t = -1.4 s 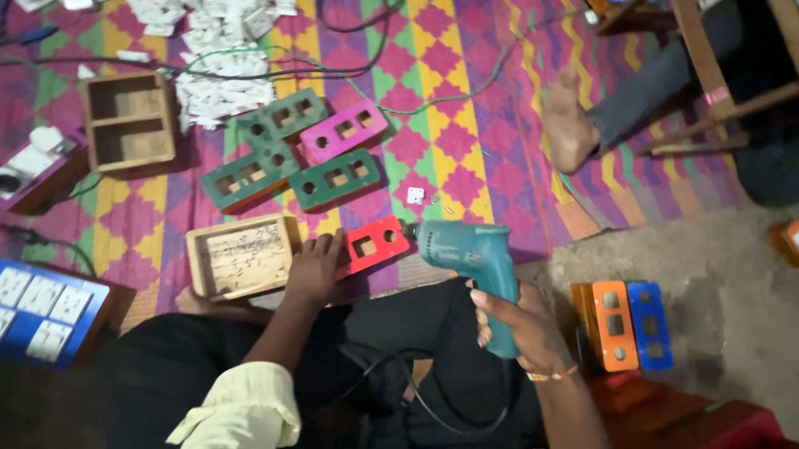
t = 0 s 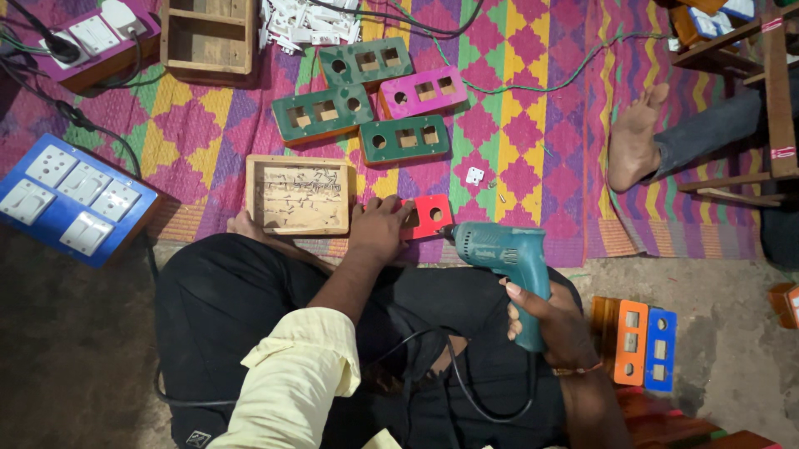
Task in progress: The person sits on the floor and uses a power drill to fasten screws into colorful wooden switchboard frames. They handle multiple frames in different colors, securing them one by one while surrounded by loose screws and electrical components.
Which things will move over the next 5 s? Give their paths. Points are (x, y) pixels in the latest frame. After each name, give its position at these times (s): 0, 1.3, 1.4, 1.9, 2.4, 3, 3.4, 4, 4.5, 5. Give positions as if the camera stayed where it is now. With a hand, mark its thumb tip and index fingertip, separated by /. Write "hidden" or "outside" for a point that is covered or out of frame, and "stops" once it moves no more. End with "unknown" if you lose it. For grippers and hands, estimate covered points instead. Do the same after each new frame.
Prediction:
teal power drill: (509, 256) (486, 240) (487, 239) (496, 237) (515, 242) (556, 270) (552, 265) (499, 230) (499, 220) (496, 219)
left hand: (404, 247)/(412, 201) (399, 225)/(410, 200) (400, 220)/(411, 199) (398, 222)/(411, 202) (402, 223)/(412, 203) (436, 232)/(439, 232) (393, 205)/(387, 198) (391, 215)/(382, 197) (398, 248)/(396, 194) (398, 246)/(395, 196)
right hand: (511, 289)/(504, 284) (485, 275)/(501, 290) (485, 274)/(501, 290) (494, 266)/(504, 277) (519, 271)/(513, 273) (561, 300)/(544, 294) (558, 298)/(540, 290) (503, 264)/(493, 260) (500, 251)/(491, 250) (496, 249)/(487, 250)

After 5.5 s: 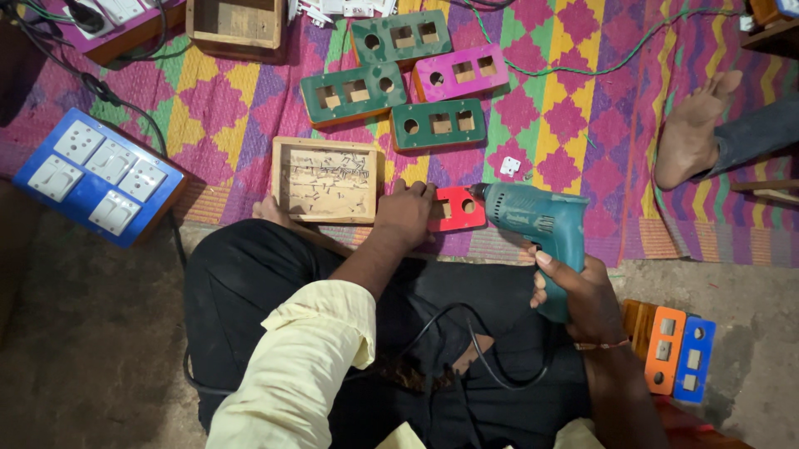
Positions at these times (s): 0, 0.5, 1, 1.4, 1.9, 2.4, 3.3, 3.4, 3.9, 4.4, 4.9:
teal power drill: (543, 222) (531, 203) (536, 207) (582, 232) (593, 229) (515, 242) (501, 269) (501, 269) (507, 268) (505, 267) (497, 260)
left hand: (431, 240)/(430, 184) (427, 214)/(433, 184) (430, 203)/(431, 188) (448, 213)/(441, 184) (486, 168)/(484, 172) (339, 158)/(336, 162) (396, 231)/(398, 213) (403, 228)/(401, 216) (403, 240)/(400, 217) (405, 227)/(404, 212) (408, 224)/(405, 215)
right hand: (543, 254)/(530, 253) (525, 242)/(527, 247) (538, 239)/(533, 243) (585, 270)/(565, 257) (597, 268)/(574, 256) (521, 285)/(509, 273) (505, 317)/(499, 305) (506, 316)/(500, 306) (511, 315)/(504, 305) (510, 316)/(503, 305) (500, 305)/(514, 326)

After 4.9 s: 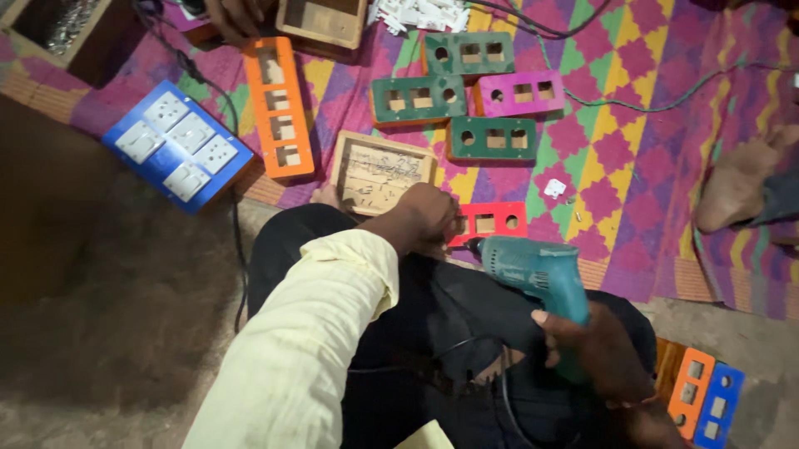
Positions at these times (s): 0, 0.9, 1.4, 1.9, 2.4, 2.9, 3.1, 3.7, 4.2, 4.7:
teal power drill: (539, 272) (526, 274) (541, 274) (590, 293) (601, 296) (599, 295) (598, 294) (592, 291) (586, 289) (596, 296)
long orange switchboard frame: (278, 109) (278, 109) (278, 109) (278, 109) (278, 109) (278, 109) (278, 109) (278, 109) (321, 84) (399, 112)
left hand: (446, 228)/(444, 219) (441, 236)/(443, 222) (445, 225)/(445, 214) (461, 252)/(476, 230) (467, 247)/(462, 241) (465, 240)/(465, 232) (465, 242)/(457, 239) (398, 190)/(396, 183) (315, 114)/(246, 90) (329, 138)/(296, 108)
right hand: (538, 315)/(549, 339) (524, 318)/(546, 341) (543, 313)/(545, 329) (596, 335)/(576, 322) (608, 338)/(583, 323) (604, 338)/(579, 322) (603, 337)/(578, 322) (602, 336)/(575, 320) (595, 332)/(570, 316) (606, 345)/(578, 323)

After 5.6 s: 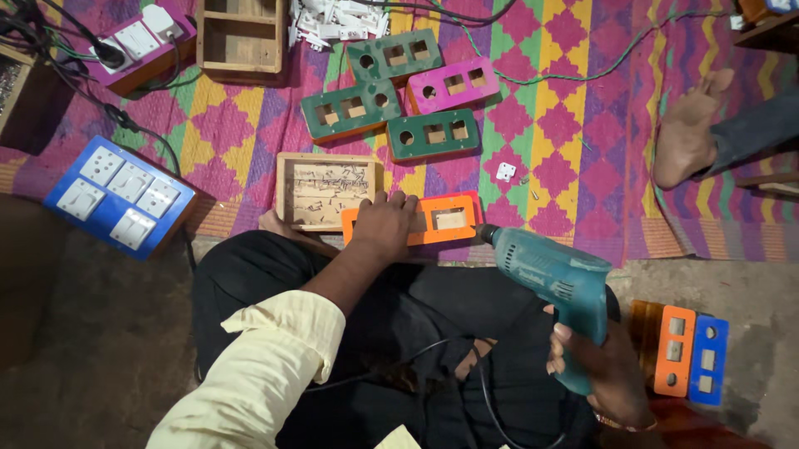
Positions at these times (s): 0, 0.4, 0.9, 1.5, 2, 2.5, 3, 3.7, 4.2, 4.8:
teal power drill: (558, 277) (538, 280) (537, 273) (541, 273) (542, 273) (543, 272) (545, 272) (546, 270) stops
left hand: (405, 240)/(411, 198) (405, 245)/(411, 201) (404, 234)/(411, 201) (406, 227)/(412, 199) (405, 231)/(413, 199) (408, 222)/(413, 201) (409, 225)/(412, 203) (411, 220)/(414, 201) stops
right hand: (558, 327)/(549, 308) (541, 330)/(534, 317) (541, 321)/(535, 312) (545, 322)/(538, 310) (547, 323)/(539, 312) (548, 323)/(540, 310) (550, 321)/(541, 310) (551, 319)/(543, 312) (551, 318)/(548, 304) (549, 316)/(546, 303)

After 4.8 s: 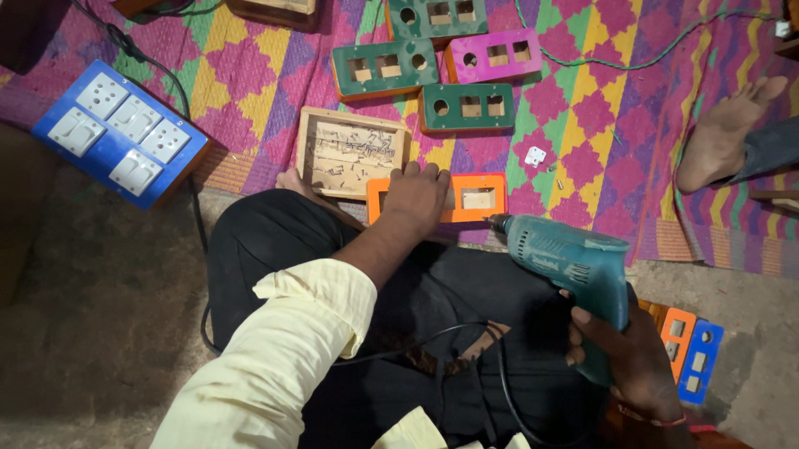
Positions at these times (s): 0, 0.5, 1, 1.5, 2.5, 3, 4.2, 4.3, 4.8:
teal power drill: (576, 259) (572, 258) (573, 245) (581, 243) (642, 247) (630, 254) (581, 211) stops
left hand: (437, 197)/(441, 176) (438, 197)/(442, 179) (445, 194)/(443, 180) (446, 192)/(444, 178) (477, 205)/(477, 196) (491, 215)/(492, 212) (467, 219)/(474, 161) stops
right hand: (577, 311)/(570, 296) (572, 309)/(569, 304) (579, 291)/(588, 302) (584, 289)/(589, 299) (643, 295)/(622, 280) (627, 301)/(611, 284) (580, 259)/(575, 261) stops

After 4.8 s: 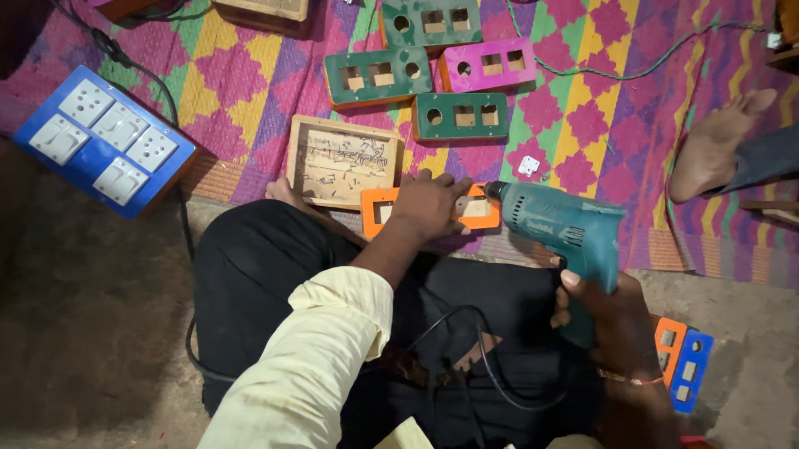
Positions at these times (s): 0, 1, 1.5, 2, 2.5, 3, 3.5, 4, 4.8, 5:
teal power drill: (571, 227) (559, 206) (561, 180) (567, 173) (569, 174) (637, 244) (621, 240) (608, 237) (603, 281) (558, 279)
long orange switchboard frame: (431, 210) (431, 209) (429, 212) (429, 211) (428, 213) (429, 210) (432, 201) (435, 198) (472, 199) (476, 197)
left hand: (462, 234)/(467, 180) (460, 230)/(463, 184) (461, 236)/(464, 184) (462, 236)/(463, 185) (462, 236)/(466, 183) (459, 230)/(463, 184) (465, 224)/(474, 182) (461, 205)/(478, 161) (419, 230)/(404, 178) (423, 232)/(408, 170)
right hand: (568, 275)/(565, 277) (555, 248)/(568, 267) (564, 219)/(579, 239) (571, 209)/(585, 233) (573, 210)/(585, 230) (647, 295)/(617, 274) unknown

